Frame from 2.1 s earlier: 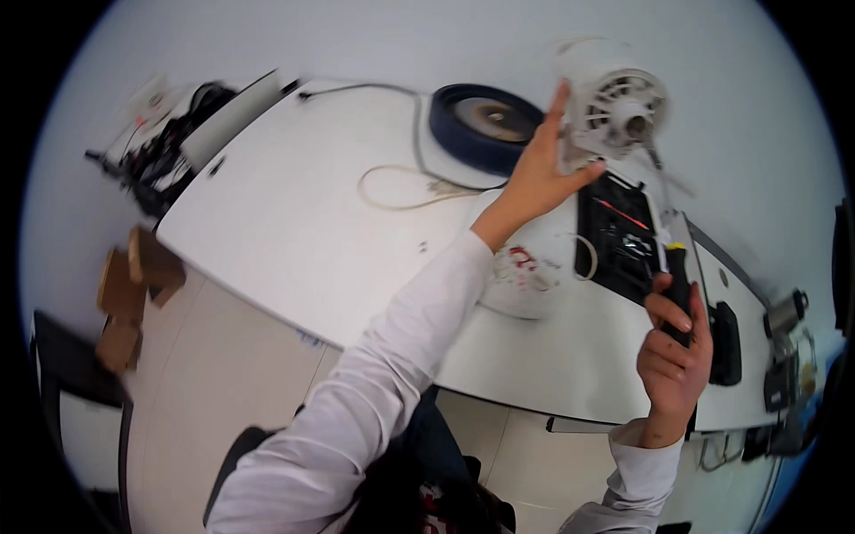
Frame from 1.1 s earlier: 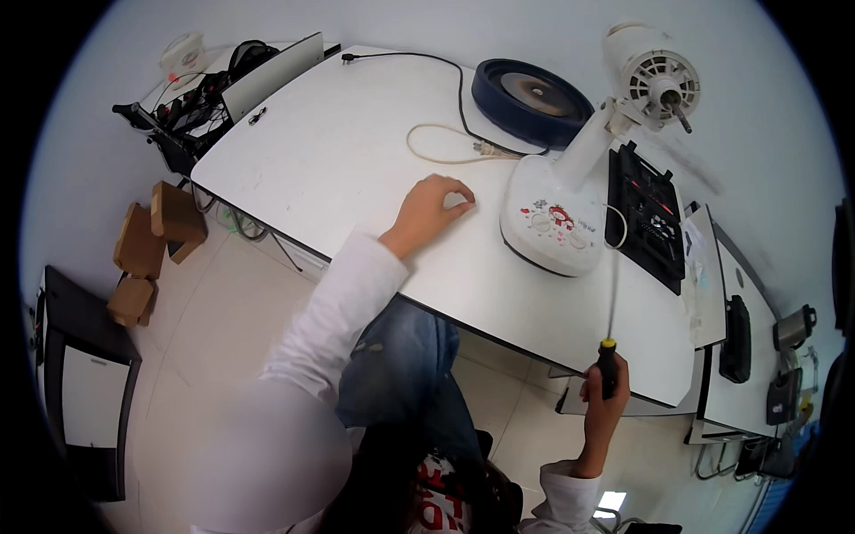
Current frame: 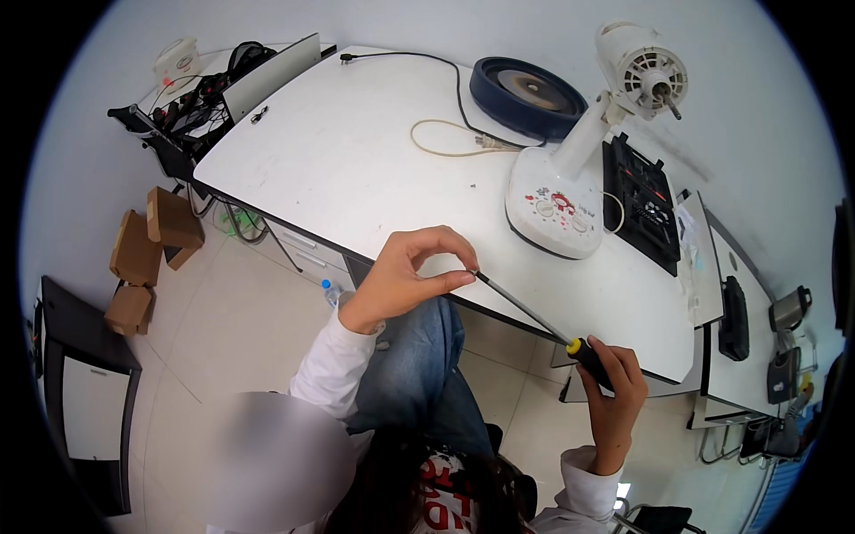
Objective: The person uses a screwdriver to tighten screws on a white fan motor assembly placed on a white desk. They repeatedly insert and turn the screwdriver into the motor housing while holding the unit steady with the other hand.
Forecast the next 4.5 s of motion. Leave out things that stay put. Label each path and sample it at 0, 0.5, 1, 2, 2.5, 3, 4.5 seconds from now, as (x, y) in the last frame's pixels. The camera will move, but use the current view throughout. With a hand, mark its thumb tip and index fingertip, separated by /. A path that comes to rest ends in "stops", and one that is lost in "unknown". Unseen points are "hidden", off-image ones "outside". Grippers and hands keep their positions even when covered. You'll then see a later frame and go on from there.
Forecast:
black and yellow screwdriver: (569, 343) (553, 336) (737, 221) (716, 154) (705, 149) (722, 134) (718, 129)
small metal screw: (474, 272) (481, 242) (687, 94) (678, 67) (677, 60) (682, 59) hidden
left hand: (468, 281)/(470, 270) (475, 255)/(475, 226) (542, 213)/(523, 163) (608, 126)/(598, 95) (602, 129)/(596, 90) (601, 129)/(596, 89) (592, 119)/(581, 84)
right hand: (584, 370)/(595, 339) (577, 388)/(601, 357) (733, 289)/(762, 276) (728, 226)/(742, 195) (712, 226)/(735, 187) (735, 204)/(763, 180) (722, 215)/(741, 176)

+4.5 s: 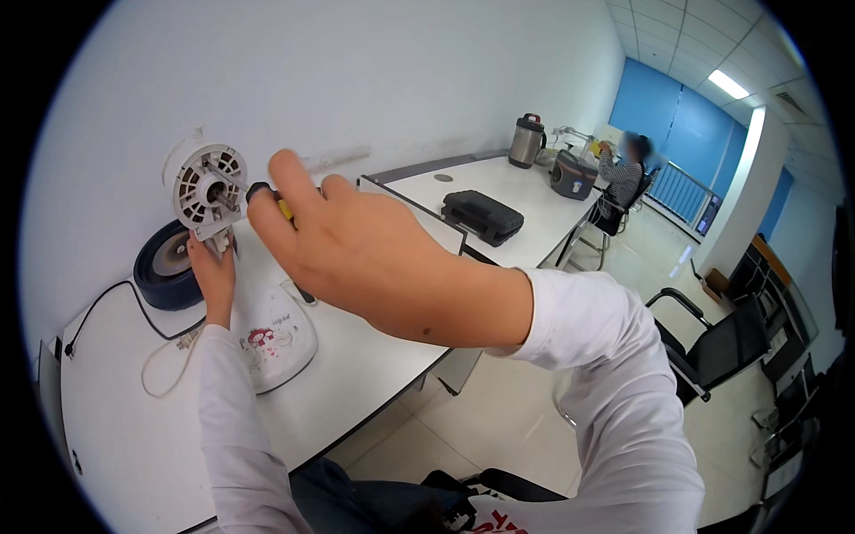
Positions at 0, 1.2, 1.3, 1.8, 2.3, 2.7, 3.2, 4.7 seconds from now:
black and yellow screwdriver: (254, 195) (266, 196) (281, 183) (267, 181) (272, 181) (265, 202) (311, 282) (360, 451)
small metal screw: (205, 390) (205, 390) (205, 390) (205, 390) (205, 390) hidden hidden (241, 531)
left hand: (226, 240)/(198, 221) (235, 237)/(208, 221) (234, 237)/(207, 221) (240, 237)/(211, 222) (240, 238)/(212, 221) (230, 267)/(194, 237) (211, 389)/(203, 380) outside
right hand: (329, 248)/(305, 205) (290, 230)/(310, 229) (323, 236)/(334, 206) (318, 196)/(321, 179) (315, 167)/(322, 192) (316, 190)/(302, 223) (350, 321)/(335, 311) (403, 435)/(376, 434)

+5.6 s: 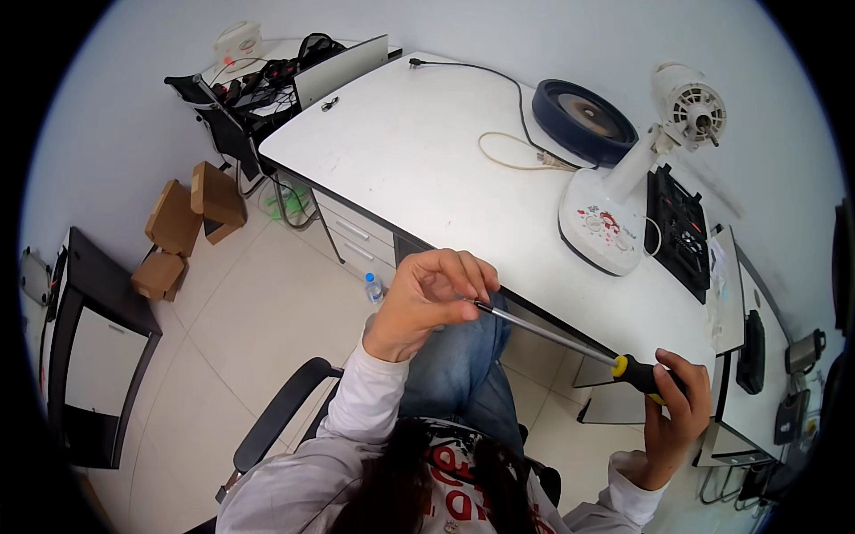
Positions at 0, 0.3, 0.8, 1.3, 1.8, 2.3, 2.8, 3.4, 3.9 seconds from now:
black and yellow screwdriver: (612, 363) (605, 371) (588, 396) (566, 354) (694, 303) (735, 206) (726, 184) (709, 160) (707, 160)
small metal screw: (474, 302) (465, 300) (441, 298) (443, 266) (627, 166) (696, 121) (686, 104) hidden hidden
left hand: (478, 319)/(462, 296) (460, 313)/(451, 294) (434, 313)/(440, 295) (426, 279)/(441, 264) (508, 285)/(500, 257) (516, 287)/(527, 259) (517, 289)/(527, 265) (559, 272)/(577, 237) (565, 277)/(586, 236)
right hand: (648, 381)/(652, 366) (642, 386)/(656, 371) (632, 415)/(617, 433) (586, 393)/(607, 366) (689, 356)/(734, 351) (738, 263)/(764, 253) (731, 236)/(754, 225) (713, 229)/(733, 207) (705, 230)/(714, 196)

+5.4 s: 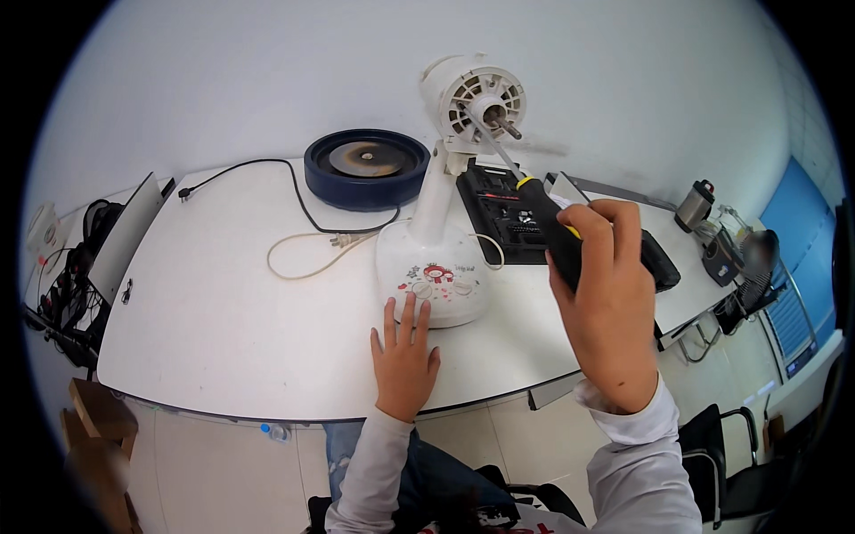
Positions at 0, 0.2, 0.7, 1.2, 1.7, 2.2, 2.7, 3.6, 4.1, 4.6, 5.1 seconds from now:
black and yellow screwdriver: (524, 182) (541, 159) (537, 168) (536, 178) (536, 170) (513, 188) (469, 182) (523, 188) (490, 180) (432, 268) (364, 331)
right hand: (562, 255)/(564, 211) (577, 232)/(602, 186) (576, 238)/(597, 190) (573, 240)/(589, 190) (572, 234)/(595, 195) (532, 252)/(560, 234) (502, 214)/(447, 231) (558, 206)/(539, 215) (528, 202)/(494, 199) (461, 306)/(432, 298) (378, 367)/(370, 340)

